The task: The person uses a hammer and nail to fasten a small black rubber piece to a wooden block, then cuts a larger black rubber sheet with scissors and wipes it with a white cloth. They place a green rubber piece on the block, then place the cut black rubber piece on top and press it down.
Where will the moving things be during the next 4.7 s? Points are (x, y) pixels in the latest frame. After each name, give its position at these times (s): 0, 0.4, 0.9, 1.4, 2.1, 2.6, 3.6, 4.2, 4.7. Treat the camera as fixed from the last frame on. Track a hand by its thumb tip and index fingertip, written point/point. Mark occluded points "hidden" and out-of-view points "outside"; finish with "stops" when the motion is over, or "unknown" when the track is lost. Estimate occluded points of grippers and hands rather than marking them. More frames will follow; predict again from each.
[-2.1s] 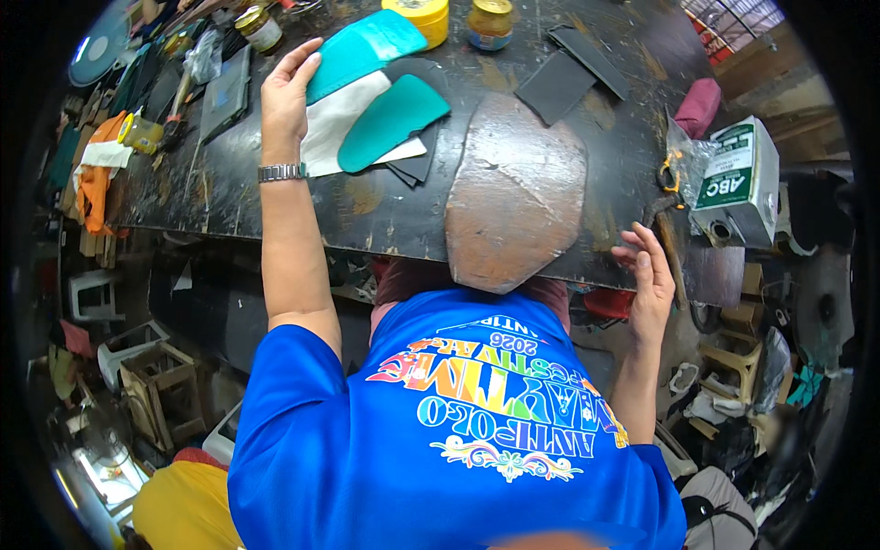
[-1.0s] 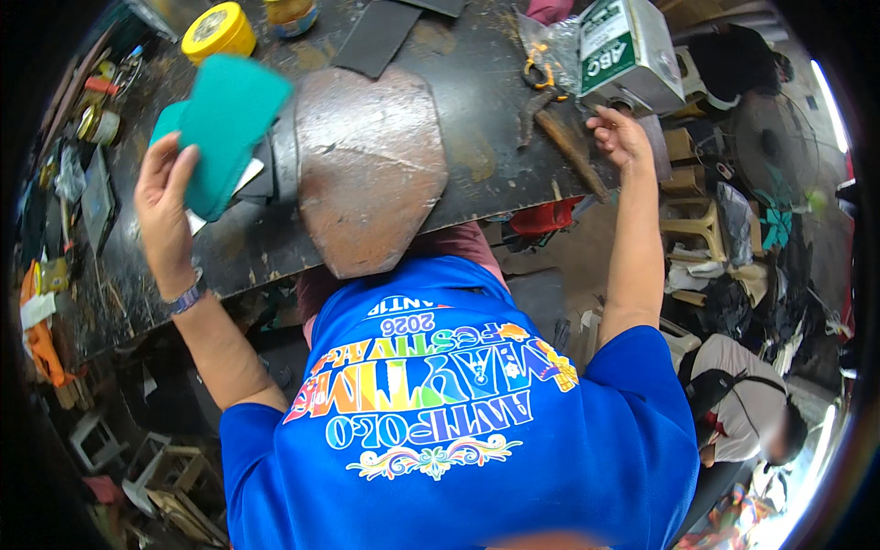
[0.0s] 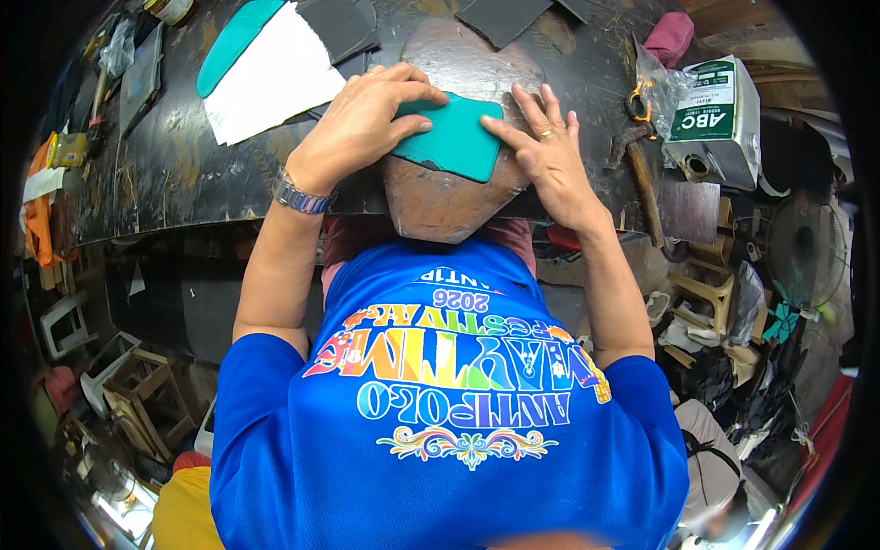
green rubber piece: (440, 135) (442, 136) (441, 134) (440, 131) (438, 132) (435, 132) (440, 130) (439, 131) (387, 118)
left hand: (429, 123)/(438, 100) (430, 122)/(439, 99) (430, 122)/(439, 99) (429, 120)/(438, 92) (426, 122)/(436, 86) (427, 119)/(434, 86) (428, 120)/(436, 84) (429, 123)/(434, 89) (381, 93)/(379, 68)
right hand: (506, 156)/(488, 121) (496, 167)/(487, 124) (518, 155)/(491, 123) (483, 213)/(464, 162) (467, 152)/(461, 99) (465, 190)/(453, 133) (488, 207)/(465, 160) (486, 149)/(488, 102) (552, 184)/(541, 136)

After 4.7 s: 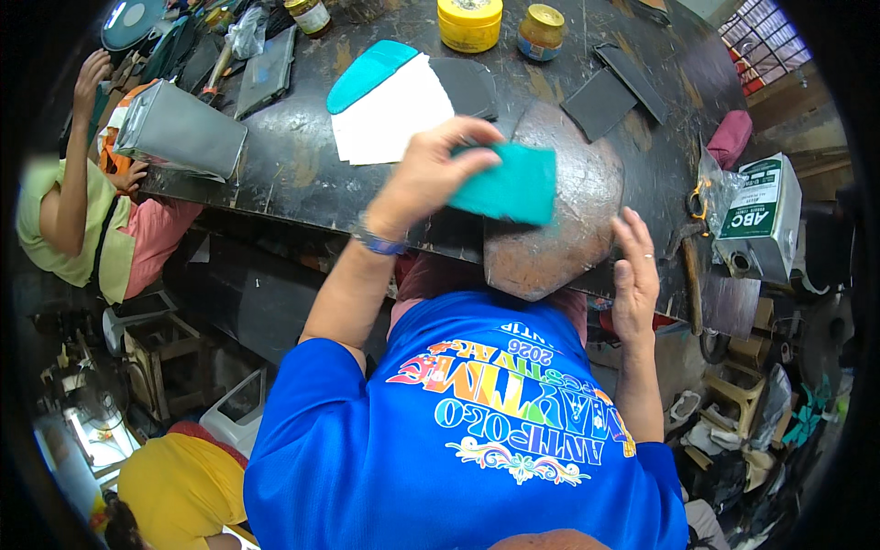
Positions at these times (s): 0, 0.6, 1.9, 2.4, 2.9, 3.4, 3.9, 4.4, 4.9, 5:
green rubber piece: (498, 183) (351, 97) (344, 110) stops
black rectangular rubber piece: (600, 103) (600, 103) (600, 103) (596, 96) (578, 82) (551, 197) (539, 198) stops
left hand: (495, 160)/(497, 139) (363, 88)/(354, 73) (531, 145)/(535, 124) (579, 96)/(561, 69) (562, 89)/(552, 69) (519, 218)/(542, 196) (565, 238)/(583, 211) (562, 237)/(577, 206) stops
right hand: (617, 264)/(613, 223) (599, 236)/(627, 195) (607, 115)/(590, 71) (699, 237)/(714, 226) (716, 256)/(725, 250) (718, 254)/(719, 242) (608, 219)/(595, 193) (610, 243)/(594, 220) (599, 238)/(598, 210) (589, 247)/(590, 217)

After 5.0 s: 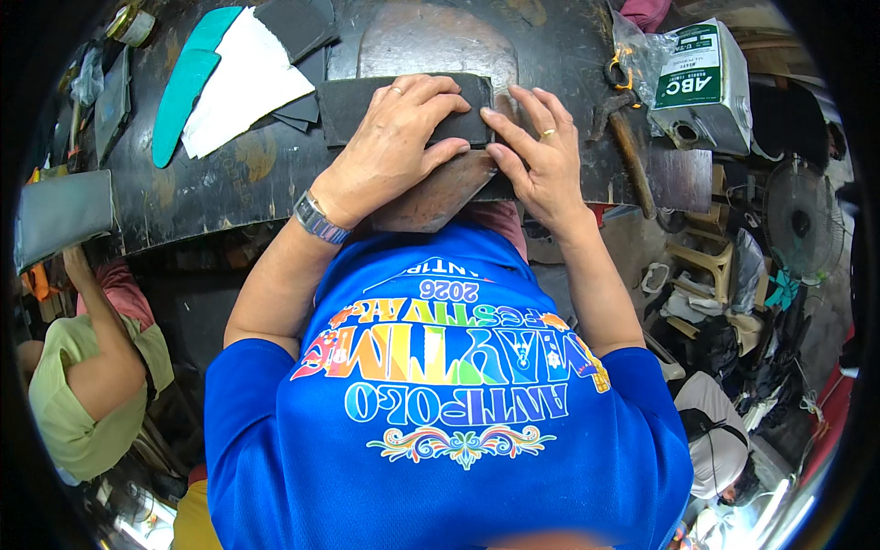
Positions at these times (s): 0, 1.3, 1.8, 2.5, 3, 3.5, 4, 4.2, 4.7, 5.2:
left hand: (457, 144)/(461, 106) (453, 145)/(459, 104) (451, 143)/(457, 104) (454, 142)/(460, 105) (454, 141)/(460, 104) (454, 141)/(460, 104) (455, 136)/(457, 101) (431, 97)/(433, 61) (413, 101)/(414, 68) (413, 119)/(449, 100)
right hand: (494, 148)/(485, 113) (522, 166)/(532, 140) (658, 127)/(662, 124) (517, 146)/(497, 123) (518, 130)/(501, 98) (480, 144)/(480, 103) (493, 179)/(482, 146) (547, 159)/(544, 140) (657, 122)/(667, 119) (665, 116)/(663, 118)

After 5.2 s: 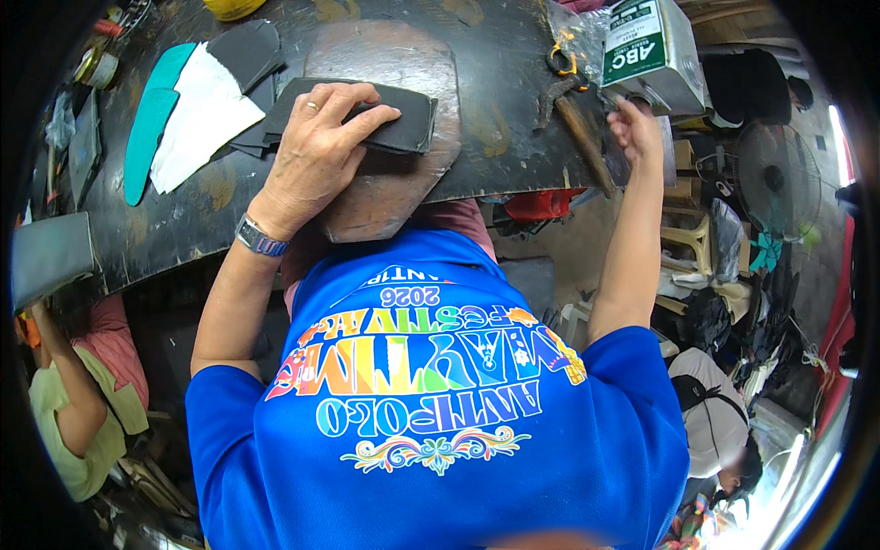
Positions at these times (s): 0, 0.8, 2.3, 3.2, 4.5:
left hand: (359, 133)/(390, 109) (360, 153)/(387, 119) (358, 153)/(383, 119) (360, 151)/(387, 117) (350, 115)/(353, 82)
right hand: (617, 96)/(616, 99) (434, 135)/(426, 106) (613, 97)/(623, 96) (423, 216)/(414, 171) (470, 114)/(512, 69)

